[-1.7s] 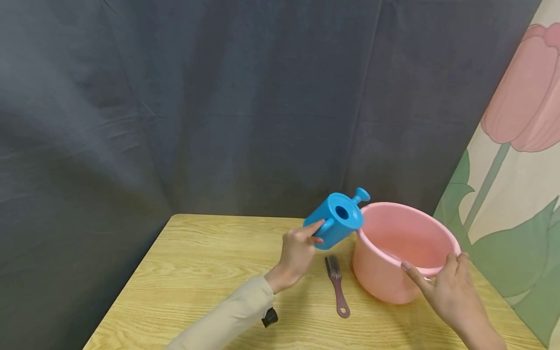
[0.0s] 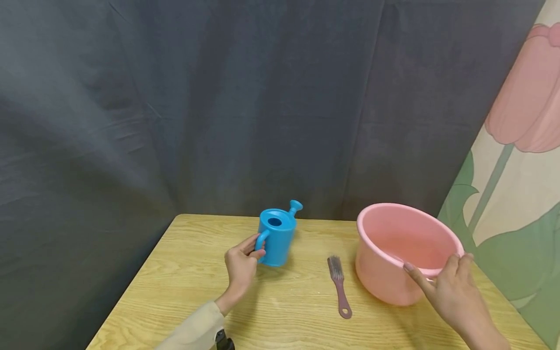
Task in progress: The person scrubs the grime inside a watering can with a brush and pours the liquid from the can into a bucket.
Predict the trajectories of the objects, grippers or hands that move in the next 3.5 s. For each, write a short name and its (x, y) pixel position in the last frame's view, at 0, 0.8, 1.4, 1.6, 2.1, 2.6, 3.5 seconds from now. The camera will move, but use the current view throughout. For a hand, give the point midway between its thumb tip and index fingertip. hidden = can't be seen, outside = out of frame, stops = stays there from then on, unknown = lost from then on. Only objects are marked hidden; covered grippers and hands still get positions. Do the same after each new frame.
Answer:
blue watering can: (277, 237) (256, 240) (235, 245) (232, 248) (229, 250) (226, 254) (225, 257)
left hand: (268, 241) (247, 246) (228, 251) (225, 254) (223, 258) (224, 263) (223, 265)

